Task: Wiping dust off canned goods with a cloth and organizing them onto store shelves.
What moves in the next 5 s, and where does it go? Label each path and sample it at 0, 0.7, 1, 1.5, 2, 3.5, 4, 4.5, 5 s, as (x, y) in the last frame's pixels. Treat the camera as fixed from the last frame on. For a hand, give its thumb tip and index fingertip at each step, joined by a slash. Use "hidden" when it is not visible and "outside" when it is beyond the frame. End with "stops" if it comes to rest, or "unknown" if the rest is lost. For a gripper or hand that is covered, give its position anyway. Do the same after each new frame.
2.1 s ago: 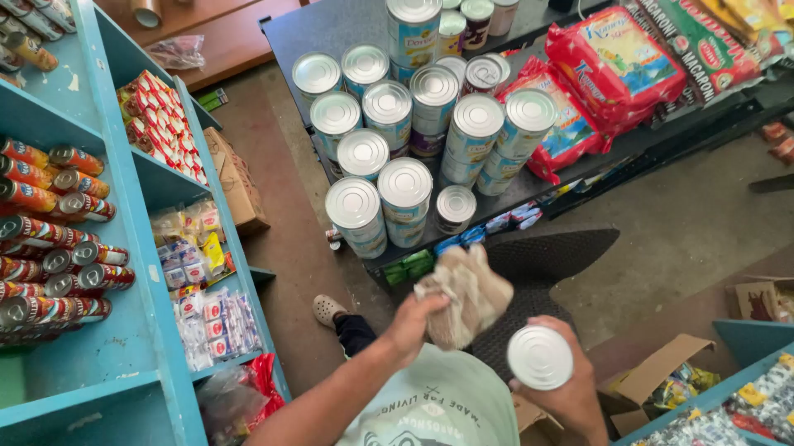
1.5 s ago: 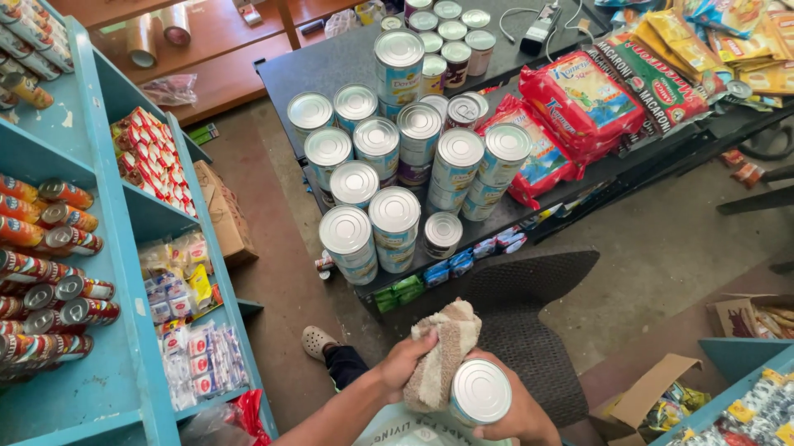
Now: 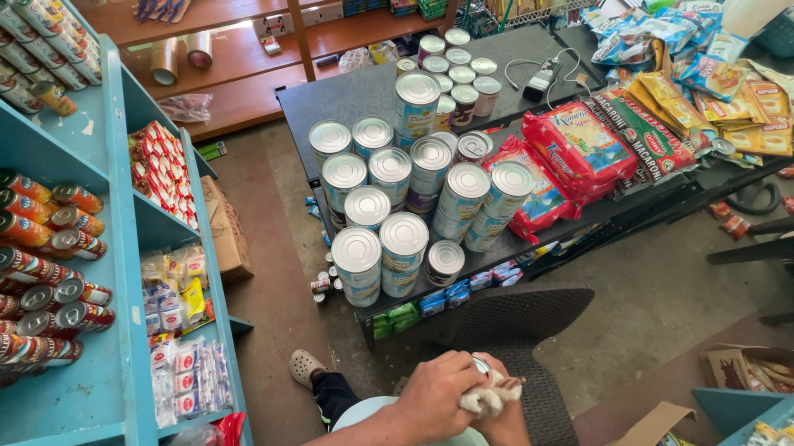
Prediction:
beige cleaning cloth: (489, 396) (486, 379) (479, 366) (477, 364) (492, 391) (460, 364) (481, 394) (472, 357) (485, 395)
light blue Doreen milk can: (479, 369) (481, 396) (480, 391) (482, 390) (483, 368) (467, 391) (468, 365) (474, 382) (473, 363)
left hand: (480, 405)/(484, 389) (473, 387)/(474, 378) (474, 380)/(469, 362) (471, 375)/(471, 356) (483, 403)/(485, 387) (457, 375)/(453, 362) (472, 407)/(474, 389) (476, 362)/(475, 340) (474, 400)/(482, 386)
right hand: (457, 409)/(480, 358) (456, 409)/(478, 361) (456, 407)/(479, 358) (463, 408)/(483, 357) (476, 382)/(492, 356) (450, 400)/(465, 357) (459, 387)/(472, 355) (448, 400)/(473, 353) (458, 394)/(484, 352)

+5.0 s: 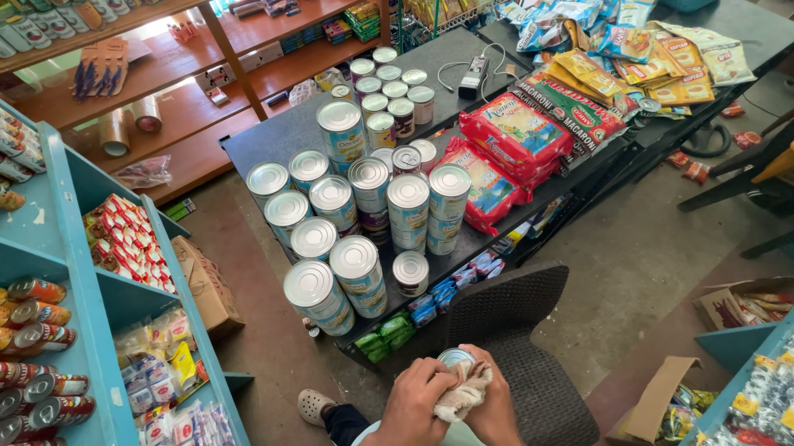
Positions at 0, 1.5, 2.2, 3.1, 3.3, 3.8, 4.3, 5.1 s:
beige cleaning cloth: (463, 393) (465, 386) (434, 381) (434, 341) (434, 316) (446, 313) (426, 333) (425, 339)
light blue Doreen milk can: (455, 364) (457, 359) (484, 363) (472, 354) (454, 368) (455, 369) (438, 378) (439, 382)
left hand: (454, 401)/(457, 385) (464, 403)/(462, 383) (442, 380)/(448, 366) (446, 357)/(432, 320) (414, 317)/(442, 315) (432, 310)/(454, 317) (411, 333)/(448, 331) (420, 343)/(451, 343)
right hand: (448, 398)/(462, 350) (456, 387)/(465, 345) (475, 395)/(484, 339) (460, 366)/(471, 324) (444, 383)/(456, 334) (449, 384)/(461, 335) (434, 414)/(444, 340) (432, 407)/(434, 361)

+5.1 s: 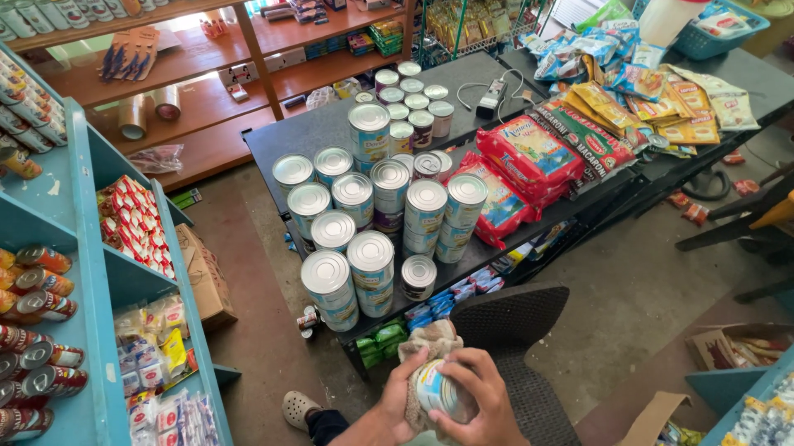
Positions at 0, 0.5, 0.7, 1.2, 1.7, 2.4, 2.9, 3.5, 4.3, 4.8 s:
beige cleaning cloth: (429, 347) (429, 369) (430, 354) (419, 355) (420, 351) (415, 355) (419, 358) (440, 418) outside (420, 410)
light blue Doreen milk can: (442, 390) (467, 394) (454, 395) (447, 392) (441, 397) (432, 409) (431, 419) (490, 398) stops
left hand: (424, 351)/(454, 353) (449, 396)/(445, 346) (428, 373)/(450, 368) (415, 364)/(444, 359) (408, 361)/(441, 354) (392, 353)/(430, 339) (398, 352)/(440, 347) (434, 384)/(467, 383) (446, 399)/(464, 404) (418, 384)/(446, 380)
right hand: (432, 414)/(438, 368) (476, 399)/(467, 371) (452, 418)/(450, 398) (437, 416)/(462, 360) (417, 431)/(463, 358) (417, 445)/(445, 365) outside/(439, 378) (484, 421)/(491, 362) (474, 419)/(501, 361) (478, 426)/(491, 362)

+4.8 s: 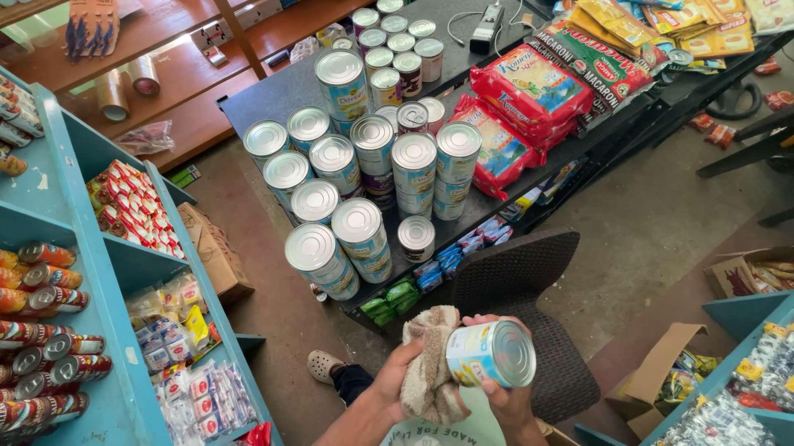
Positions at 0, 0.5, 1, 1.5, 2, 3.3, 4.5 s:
beige cleaning cloth: (429, 365) (436, 372) (467, 331) (450, 338) (397, 347) outside outside
light blue Doreen milk can: (490, 354) (484, 358) (480, 364) (466, 368) (470, 347) outside outside
left hand: (425, 341)/(453, 335) (437, 347)/(450, 346) (467, 347)/(462, 331) (447, 354)/(446, 334) (400, 352)/(395, 338) (237, 439)/(275, 410) outside
right hand: (484, 380)/(496, 316) (459, 386)/(494, 323) (446, 376)/(472, 317) (440, 385)/(459, 325) (453, 377)/(470, 320) outside/(240, 427) outside

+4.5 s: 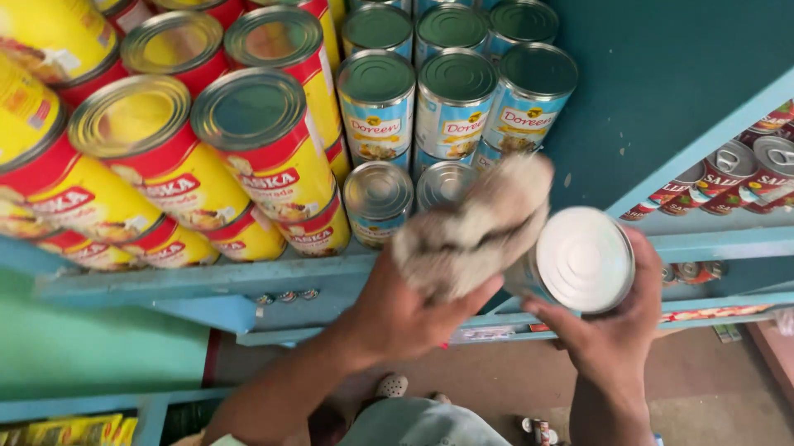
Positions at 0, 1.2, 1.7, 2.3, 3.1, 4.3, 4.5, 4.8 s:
beige cleaning cloth: (474, 232) (484, 122) (432, 117) (442, 198) (538, 378) outside outside outside
light blue Doreen milk can: (574, 263) (506, 191) (508, 175) (543, 180) hidden hidden hidden hidden
left hand: (488, 290)/(491, 249) (468, 167)/(462, 105) (448, 160)/(427, 106) (483, 210)/(454, 160) (530, 404)/(542, 383) outside outside outside
right hand: (525, 304)/(610, 229) (490, 223)/(531, 186) (487, 209)/(528, 177) (507, 223)/(548, 191) outside outside outside outside

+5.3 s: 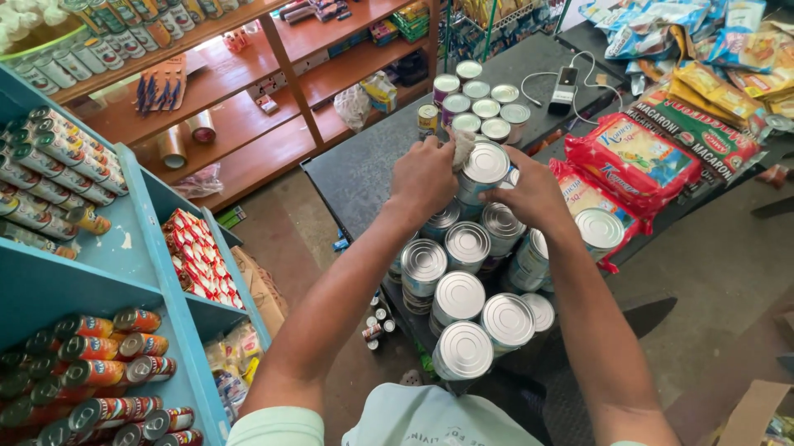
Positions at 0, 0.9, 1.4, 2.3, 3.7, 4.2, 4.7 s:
beige cleaning cloth: (460, 149) (551, 382) outside outside (406, 441) outside outside
light blue Doreen milk can: (483, 173) hidden hidden outside outside outside outside
left hand: (446, 170)/(449, 151) (503, 400)/(511, 393) outside outside outside outside outside

